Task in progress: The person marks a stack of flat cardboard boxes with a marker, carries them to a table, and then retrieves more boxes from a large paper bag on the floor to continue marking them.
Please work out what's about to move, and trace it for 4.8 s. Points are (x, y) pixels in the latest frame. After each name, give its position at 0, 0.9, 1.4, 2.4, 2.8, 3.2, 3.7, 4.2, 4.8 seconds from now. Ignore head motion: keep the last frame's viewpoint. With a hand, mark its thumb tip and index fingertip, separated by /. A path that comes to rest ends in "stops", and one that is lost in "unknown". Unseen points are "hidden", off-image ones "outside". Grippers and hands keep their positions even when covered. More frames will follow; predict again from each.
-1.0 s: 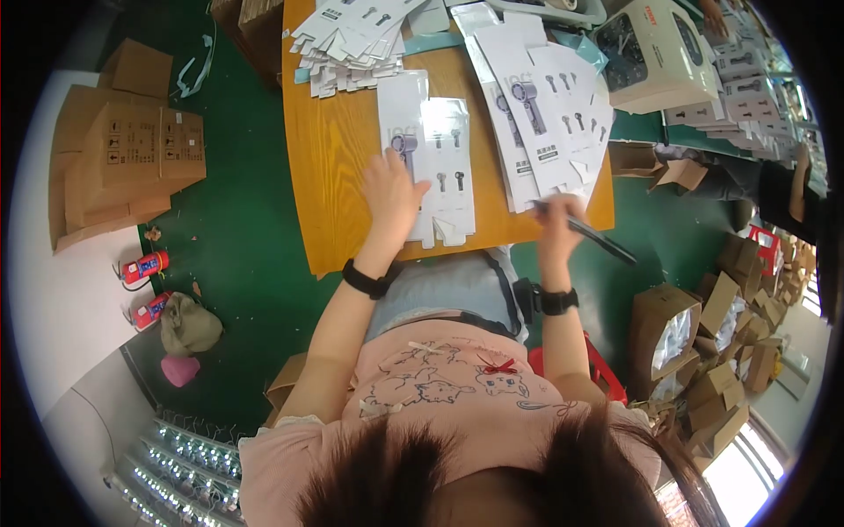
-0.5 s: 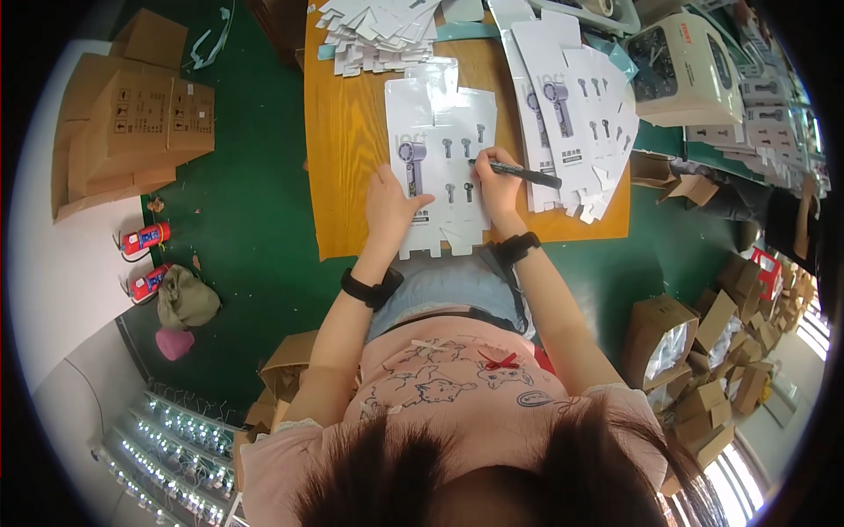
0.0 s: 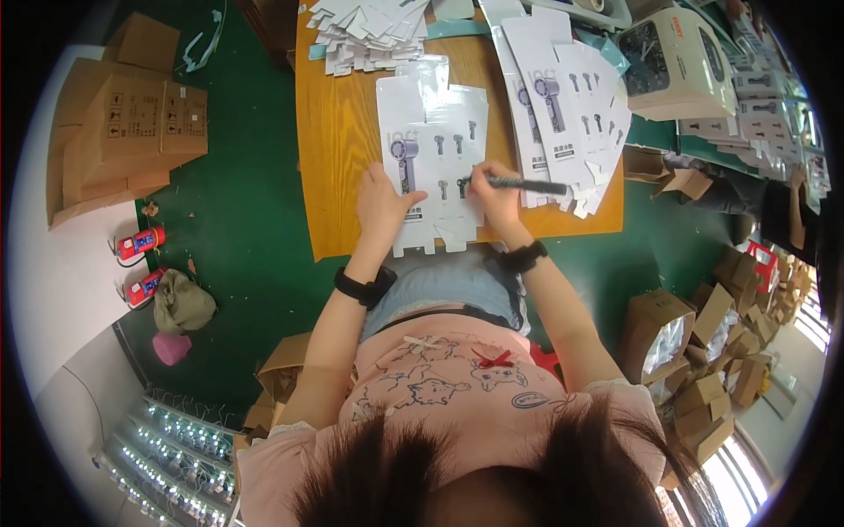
black marker: (521, 184) (623, 251) (532, 198) (499, 208) (485, 209) (628, 255) (525, 185) (492, 174) (471, 219)
flat white printed box: (445, 151) (490, 123) (586, 111) (586, 111) (586, 111) (586, 111) hidden hidden hidden
flat white printed box: hidden (411, 133) (428, 158) (428, 161) (428, 161) (512, 113) (592, 112) stops
flat white printed box: hidden hidden hidden (475, 141) (475, 141) (475, 141) (425, 163) (413, 174) (415, 169)
right hand: (473, 173)/(472, 177) (590, 216)/(584, 220) (490, 179)/(490, 184) (456, 203)/(457, 205) (450, 209)/(453, 209) (605, 210)/(597, 213) (478, 169)/(480, 173) (452, 160)/(455, 163) (437, 218)/(440, 216)

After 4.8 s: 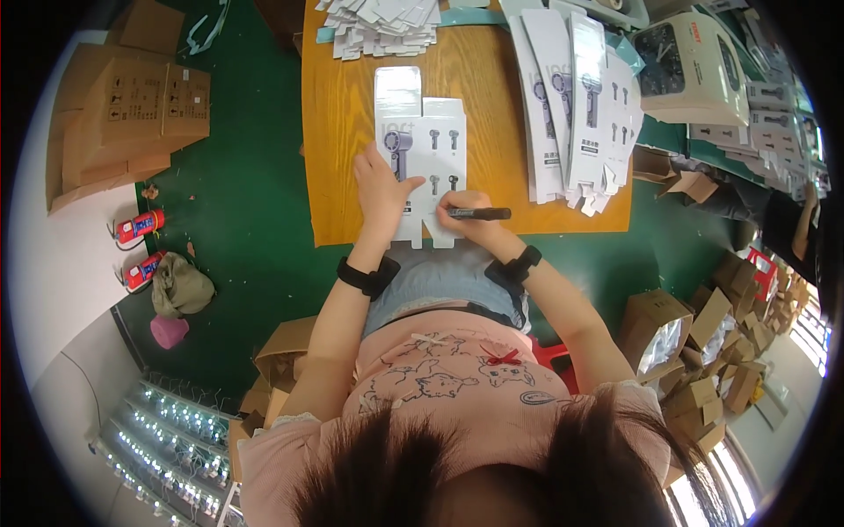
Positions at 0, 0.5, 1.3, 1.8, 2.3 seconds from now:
black marker: (476, 213) (637, 213) (630, 157) (672, 194) (652, 192)
flat white printed box: (421, 161) (511, 133) (545, 119) (576, 156) (557, 174)
stack of flat white boxes: (575, 111) (594, 117) (567, 117) (588, 114) (572, 139)
left hand: (417, 180)/(374, 145) (500, 141)/(485, 115) (540, 137)/(513, 104) (554, 166)/(545, 122) (559, 194)/(548, 156)
right hand: (441, 211)/(445, 209) (630, 169)/(632, 160) (618, 141)/(623, 131) (677, 186)/(658, 138) (656, 195)/(639, 140)

